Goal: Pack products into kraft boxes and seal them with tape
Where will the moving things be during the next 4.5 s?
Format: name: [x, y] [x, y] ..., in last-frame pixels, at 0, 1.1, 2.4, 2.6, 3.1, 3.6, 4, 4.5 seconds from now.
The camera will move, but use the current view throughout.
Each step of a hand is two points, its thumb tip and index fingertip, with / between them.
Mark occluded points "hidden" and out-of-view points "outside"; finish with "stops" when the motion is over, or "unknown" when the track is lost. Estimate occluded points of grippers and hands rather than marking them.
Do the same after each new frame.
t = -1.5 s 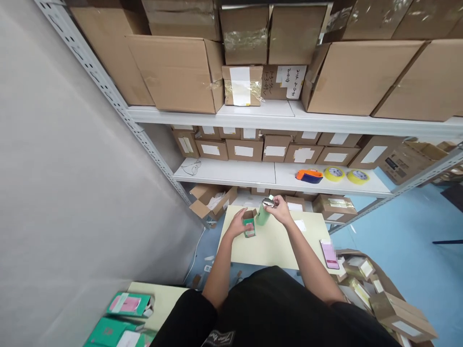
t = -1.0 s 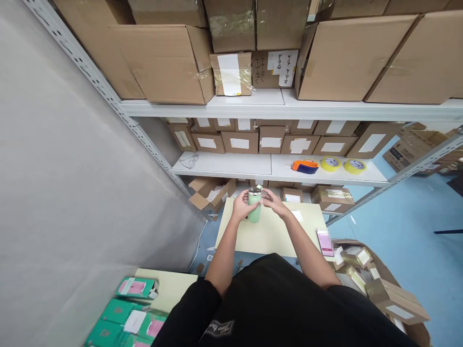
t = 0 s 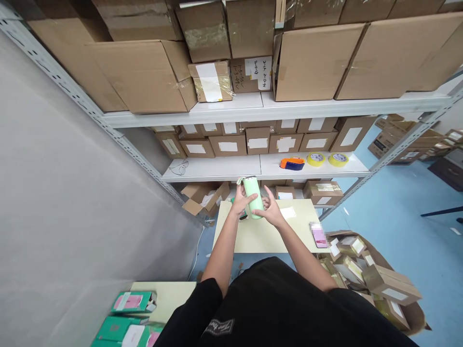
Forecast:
mint green tumbler with steel lid: [253, 197] [252, 196] [257, 187] [257, 187] [256, 201] [255, 214] stops
small green and pink product box: [242, 213] [242, 213] [242, 213] [242, 213] [242, 213] [237, 204] [240, 210] [241, 215]
left hand: [256, 194]/[242, 177] [255, 188]/[238, 172] [254, 176]/[247, 170] [260, 182]/[252, 172] [261, 196]/[254, 182] [246, 216]/[244, 211] [246, 228]/[245, 218] [241, 215]/[235, 203]
right hand: [253, 211]/[265, 186] [253, 209]/[262, 183] [254, 202]/[268, 179] [253, 202]/[266, 180] [254, 191]/[255, 183] [256, 205]/[257, 199] [260, 207]/[260, 202] [259, 211]/[261, 206]

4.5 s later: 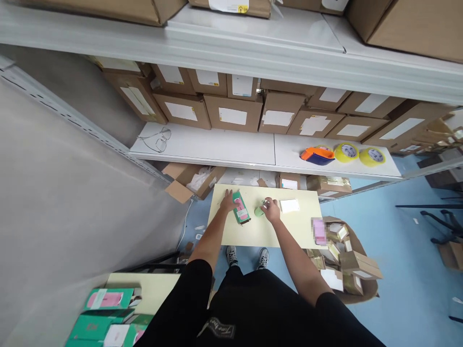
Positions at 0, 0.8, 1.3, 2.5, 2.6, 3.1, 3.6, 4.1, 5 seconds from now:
mint green tumbler with steel lid: [261, 208] [265, 210] [255, 210] [251, 212] [251, 211] [222, 200] stops
small green and pink product box: [240, 207] [245, 210] [250, 214] [251, 215] [251, 214] [224, 202] stops
orange and blue tape dispenser: [318, 155] [318, 155] [318, 155] [318, 155] [318, 155] [318, 155] [318, 155] [318, 155] [304, 161]
left hand: [240, 206]/[232, 190] [243, 212]/[245, 208] [244, 220]/[248, 220] [251, 220]/[247, 211] [251, 220]/[247, 213] [222, 208]/[222, 203] [218, 208]/[209, 195] [271, 193]/[272, 182] [277, 207]/[277, 199]
right hand: [262, 206]/[265, 200] [269, 209]/[272, 203] [262, 208]/[265, 200] [254, 220]/[254, 217] [253, 220]/[254, 218] [224, 206]/[226, 205] [235, 208]/[239, 199] [295, 196]/[297, 186] [311, 170]/[309, 163]

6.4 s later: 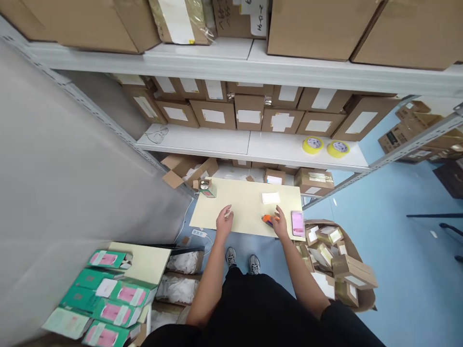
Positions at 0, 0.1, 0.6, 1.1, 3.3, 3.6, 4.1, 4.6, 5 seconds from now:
plain kraft shipping box: hidden hidden outside outside outside outside outside outside [178, 299]
left hand: [232, 213]/[231, 207] [231, 216]/[229, 210] [180, 258]/[176, 249] outside outside outside unknown
right hand: [272, 218]/[276, 207] [270, 215]/[274, 204] [213, 230]/[211, 217] [109, 346]/[105, 326] outside outside outside outside/[151, 339] [231, 314]/[231, 282]

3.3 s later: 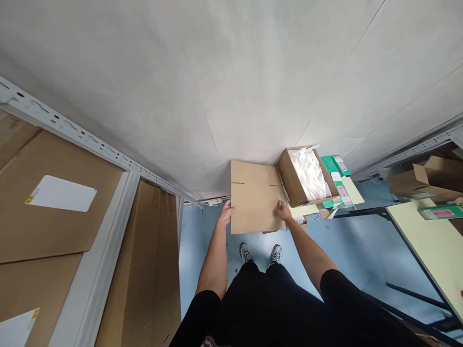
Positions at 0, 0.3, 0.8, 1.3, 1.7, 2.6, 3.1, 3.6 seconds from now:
plain kraft shipping box: [257, 197] [253, 193] [290, 173] [392, 201] [462, 239] outside outside outside
left hand: [238, 207]/[236, 201] [226, 205]/[225, 198] [255, 195]/[253, 181] [341, 205]/[335, 185] [405, 217]/[401, 200] outside outside outside
right hand: [276, 211]/[277, 200] [283, 206]/[283, 195] [334, 194]/[333, 181] [439, 247]/[435, 231] outside outside outside outside

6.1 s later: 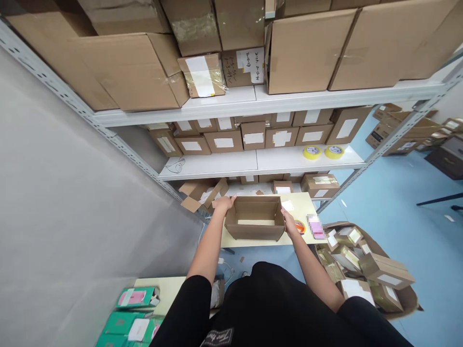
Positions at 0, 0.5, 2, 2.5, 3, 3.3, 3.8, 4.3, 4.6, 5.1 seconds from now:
left hand: [238, 194]/[233, 199] [236, 193]/[231, 200] [233, 223]/[238, 212] [235, 226]/[241, 224] [238, 232]/[243, 228] [239, 236]/[243, 229] [239, 219]/[226, 201] [238, 218]/[235, 211] [234, 214]/[229, 208] [234, 213]/[231, 209]
right hand: [281, 210]/[278, 205] [278, 210]/[277, 205] [276, 206]/[275, 201] [276, 205]/[276, 201] [273, 207]/[274, 203] [266, 218]/[273, 204] [272, 215]/[274, 207] [267, 221]/[273, 209] stops

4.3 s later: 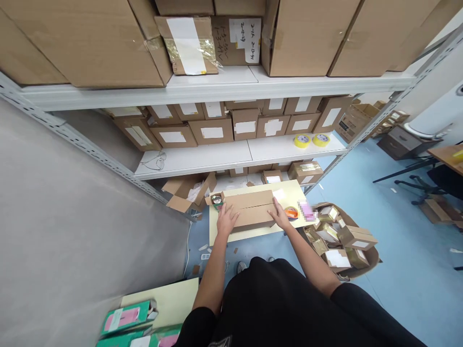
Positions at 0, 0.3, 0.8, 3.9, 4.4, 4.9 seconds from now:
orange and blue tape dispenser: [290, 213] [290, 213] [290, 213] [292, 203] [297, 202] [299, 207]
plain kraft shipping box: [250, 208] [251, 209] [249, 208] [271, 213] [281, 210] [283, 209]
left hand: [239, 213]/[234, 205] [234, 209]/[226, 203] [233, 207]/[228, 204] [257, 213]/[251, 208] [264, 209]/[256, 204] [269, 202]/[264, 201]
right hand: [268, 211]/[272, 199] [270, 211]/[270, 202] [269, 209]/[270, 201] [292, 210]/[291, 206] [298, 208]/[297, 207] [300, 213]/[295, 209]

